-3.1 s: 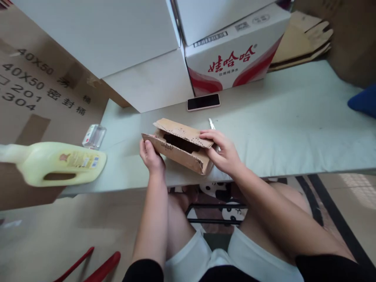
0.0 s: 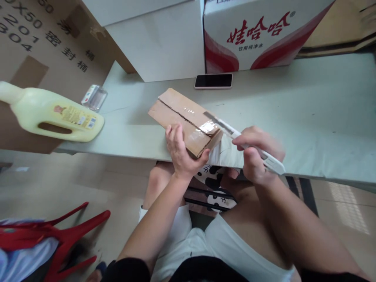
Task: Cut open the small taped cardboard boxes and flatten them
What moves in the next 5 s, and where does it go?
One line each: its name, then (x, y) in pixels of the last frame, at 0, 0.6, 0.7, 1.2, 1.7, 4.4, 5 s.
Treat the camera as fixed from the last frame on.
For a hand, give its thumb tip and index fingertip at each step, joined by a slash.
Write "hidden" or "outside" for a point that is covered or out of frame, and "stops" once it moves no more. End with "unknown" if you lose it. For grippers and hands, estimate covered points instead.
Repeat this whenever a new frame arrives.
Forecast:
small brown cardboard box: (185, 121) (187, 120) (189, 121) (180, 125) (178, 114) (190, 164) (179, 136)
white utility knife: (244, 142) (227, 160) (234, 161) (245, 125) (231, 124) stops
left hand: (211, 151)/(183, 124) (211, 152)/(185, 126) (210, 152)/(185, 126) (183, 152)/(159, 126) (151, 142)/(146, 142) (154, 152)/(164, 154) (132, 143)/(144, 137)
right hand: (241, 150)/(233, 146) (223, 157)/(216, 159) (224, 157)/(219, 160) (238, 130)/(237, 125) (204, 158)/(207, 136) (217, 134)/(211, 138) (219, 133)/(220, 136)

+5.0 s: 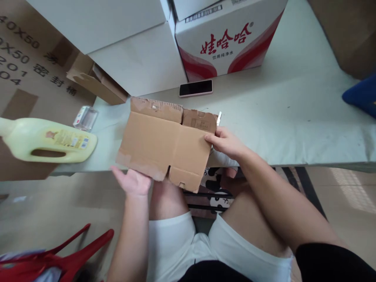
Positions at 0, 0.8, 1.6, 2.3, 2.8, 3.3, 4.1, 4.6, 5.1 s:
small brown cardboard box: (100, 83) (100, 83) (100, 83) (55, 105) (46, 117) (56, 121) (182, 127) (180, 124) (199, 129)
left hand: (124, 158)/(136, 150) (166, 151)/(168, 148) (156, 130)/(159, 135) (134, 134)/(128, 142) (107, 140)/(108, 142) (111, 140)/(127, 137) (151, 140)/(145, 127) (121, 142)/(133, 133) (172, 151)/(173, 149)

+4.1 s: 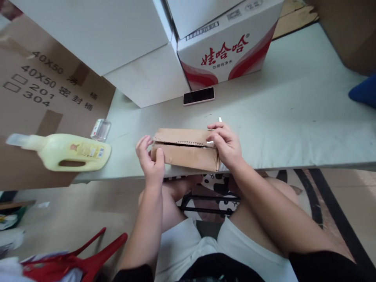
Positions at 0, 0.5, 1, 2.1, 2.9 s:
small brown cardboard box: (186, 149) (173, 137) (190, 144) (194, 137) (193, 137)
white utility knife: (220, 121) (220, 121) (220, 121) (241, 110) (238, 151)
left hand: (160, 149)/(154, 137) (134, 152)/(143, 143) (179, 158)/(180, 155) (194, 144)/(195, 133) (192, 146)/(196, 133)
right hand: (212, 135)/(209, 141) (202, 135)/(191, 145) (211, 140)/(204, 139) (238, 117)/(240, 105) (224, 150)/(225, 152)

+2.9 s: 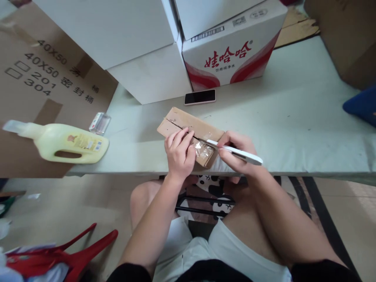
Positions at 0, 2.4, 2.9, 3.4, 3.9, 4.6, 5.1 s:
small brown cardboard box: (191, 136) (176, 133) (178, 135) (179, 155) (175, 145) (192, 114) (301, 110)
white utility knife: (234, 151) hidden hidden hidden hidden hidden (201, 135)
left hand: (190, 144)/(195, 132) (148, 153)/(150, 149) (136, 157)/(152, 151) unknown
right hand: (220, 150)/(221, 152) (200, 150)/(198, 138) (207, 133)/(208, 140) (211, 135)/(215, 144) (215, 128)/(218, 120) (215, 126)/(222, 126) (296, 147)/(319, 148)

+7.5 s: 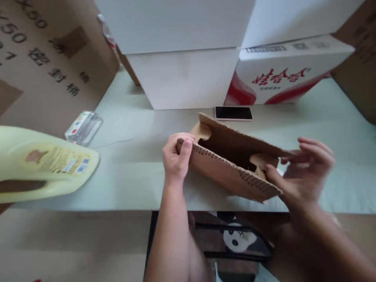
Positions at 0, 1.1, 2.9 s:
small brown cardboard box: (232, 161) (244, 141) (229, 155)
left hand: (188, 137)/(193, 142) (225, 152)/(227, 170) (200, 142)/(199, 137)
right hand: (268, 166)/(292, 145) (297, 167)/(284, 152) (338, 204)/(343, 206)

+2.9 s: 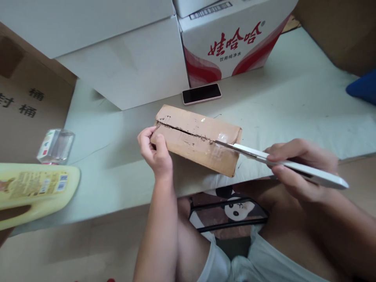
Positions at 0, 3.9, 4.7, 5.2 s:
small brown cardboard box: (199, 139) (183, 138) outside hidden
white utility knife: (282, 164) hidden (223, 123) (223, 123)
left hand: (158, 135)/(156, 130) (135, 136)/(145, 137) (135, 135)/(147, 133) (117, 138)/(128, 139)
right hand: (270, 167)/(272, 167) (247, 127)/(248, 116) outside (235, 110)/(235, 109)

